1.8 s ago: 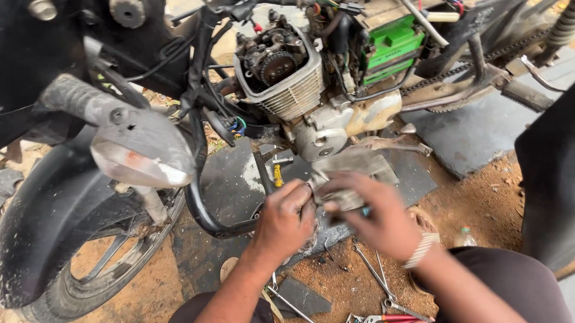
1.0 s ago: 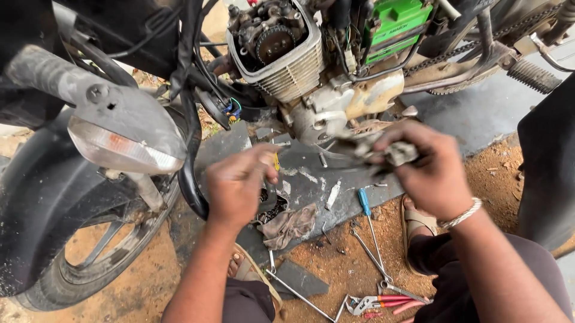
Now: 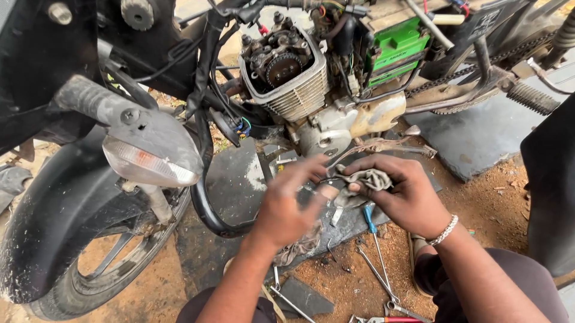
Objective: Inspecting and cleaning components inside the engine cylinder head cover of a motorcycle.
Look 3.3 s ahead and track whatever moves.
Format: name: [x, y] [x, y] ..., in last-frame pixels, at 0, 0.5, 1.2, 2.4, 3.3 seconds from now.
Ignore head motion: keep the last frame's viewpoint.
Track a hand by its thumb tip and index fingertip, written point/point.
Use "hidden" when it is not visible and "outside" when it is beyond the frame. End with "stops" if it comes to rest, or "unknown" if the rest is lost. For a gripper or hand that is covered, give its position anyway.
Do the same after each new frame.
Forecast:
light grey cleaning rag: [364, 182] [379, 175] [361, 192] hidden hidden
grey rubber gasket loop: [328, 181] [331, 189] [336, 203] hidden [272, 266]
metal cylinder head cover: [271, 212] [271, 212] [271, 212] [271, 212] [291, 228]
dirty brown rag: [301, 244] [301, 244] [301, 244] [294, 237] [314, 252]
left hand: [325, 181]/[317, 160] [308, 172]/[312, 165] [313, 188]/[322, 189] [277, 304]/[286, 308] [267, 288]/[268, 293]
right hand: [354, 189]/[351, 170] [379, 174]/[376, 155] [367, 199]/[365, 179] [290, 235]/[306, 232] [317, 238]/[326, 237]

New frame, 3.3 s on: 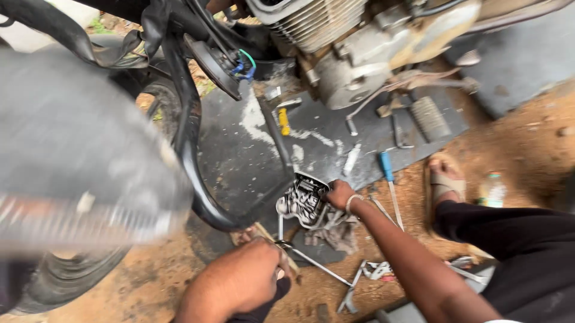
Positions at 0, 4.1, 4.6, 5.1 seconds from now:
grey rubber gasket loop: [284, 249] hidden hidden [326, 216]

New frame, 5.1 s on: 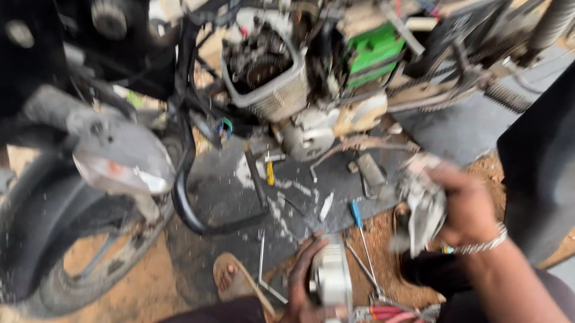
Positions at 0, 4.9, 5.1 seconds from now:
light grey cleaning rag: [419, 206] [385, 188] [373, 200]
grey rubber gasket loop: [301, 215] [331, 144] [325, 152]
metal cylinder head cover: [332, 278] hidden [279, 220]
right hand: [430, 171]/[405, 170] [371, 157]/[364, 149] [345, 175]/[341, 162]

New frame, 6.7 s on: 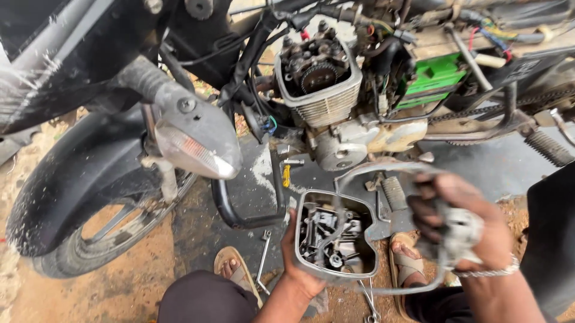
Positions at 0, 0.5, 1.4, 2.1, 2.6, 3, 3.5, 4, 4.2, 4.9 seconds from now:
light grey cleaning rag: [458, 235] [424, 238] [423, 211] [438, 244] [412, 218] [392, 239] [361, 272] [353, 273] [356, 275] [366, 281]
grey rubber gasket loop: [386, 229] [358, 244] [376, 180] [376, 205] [371, 188] [330, 215] [335, 225] [341, 232] [340, 235] [349, 248]
metal cylinder head cover: [335, 235] [340, 242] [333, 230] [336, 247] [323, 235] [337, 226] [334, 227] [340, 234] [338, 237] [346, 250]
left hand: [290, 208]/[330, 206] [293, 211]/[333, 212] [292, 216]/[321, 208] [286, 218]/[320, 210] [274, 214]/[308, 206] [295, 231]/[321, 226] [319, 259]/[306, 195] [304, 260]/[322, 200] [301, 258]/[322, 199] [310, 239]/[332, 203]
right hand: [446, 185]/[424, 183] [392, 203]/[388, 204] [415, 174]/[419, 162] [404, 192]/[399, 213] [393, 179]/[380, 182] [326, 275]/[319, 244] [330, 274]/[332, 253] [318, 282]/[322, 260] [318, 279]/[324, 266] [329, 261]/[334, 257]

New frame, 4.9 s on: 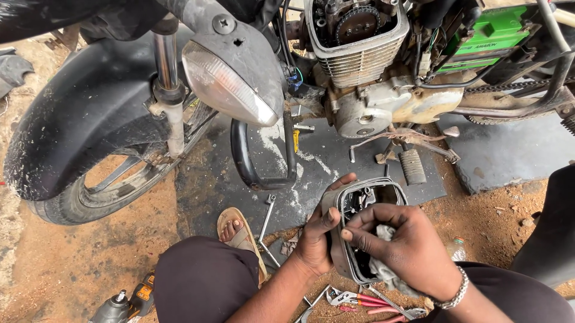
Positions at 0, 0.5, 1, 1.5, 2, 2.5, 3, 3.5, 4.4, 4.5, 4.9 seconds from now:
light grey cleaning rag: [386, 260] [391, 258] [415, 250] [440, 243] [464, 235] [450, 233] [434, 233] [425, 232] [410, 234] [407, 232] [443, 229]
grey rubber gasket loop: [370, 224] [374, 226] [378, 251] [380, 257] [365, 245] [365, 239] [369, 243] [371, 252] [350, 207] [349, 205] [352, 198]
metal cylinder head cover: [367, 226] [369, 230] [378, 253] [379, 259] [365, 247] [366, 241] [369, 245] [372, 252] [350, 208] [349, 206] [352, 199]
left hand: [332, 211]/[353, 176] [347, 214]/[348, 175] [343, 212]/[370, 189] [345, 209]/[375, 213] [332, 201]/[365, 198] [329, 198]/[358, 190] [333, 200]/[362, 194] [342, 203]/[374, 203] [313, 186]/[325, 161] [312, 185]/[323, 160] [307, 176]/[328, 146]
right hand: [348, 237]/[352, 233] [353, 233]/[357, 226] [383, 212]/[378, 194] [378, 213]/[374, 200] [412, 203]/[408, 196] [404, 204]/[406, 200] [392, 198]/[390, 187] [381, 200]/[391, 196] [384, 199]/[380, 181] [383, 197]/[378, 180] [403, 186]/[400, 182]

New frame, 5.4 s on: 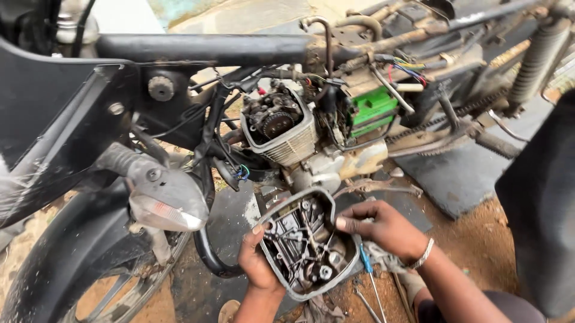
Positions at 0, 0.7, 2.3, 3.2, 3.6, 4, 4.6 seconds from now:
light grey cleaning rag: [385, 260] [383, 271] hidden hidden [368, 273] [373, 271] [375, 278]
grey rubber gasket loop: [307, 243] [311, 250] [310, 253] [300, 260] [302, 248] [318, 235] [320, 231]
metal cylinder head cover: [307, 244] [311, 251] [310, 254] [300, 261] [302, 249] [318, 237] [320, 233]
motorcycle steering assembly with front wheel and fender: [72, 242] [72, 242] hidden [123, 183] stops
left hand: [259, 229]/[282, 209] [264, 231]/[293, 204] [262, 236]/[289, 223] [252, 244]/[275, 230] [252, 238]/[272, 224] [298, 256]/[277, 213] [315, 263]/[277, 216]
right hand: [341, 230]/[336, 224] [341, 235]/[335, 237] unknown

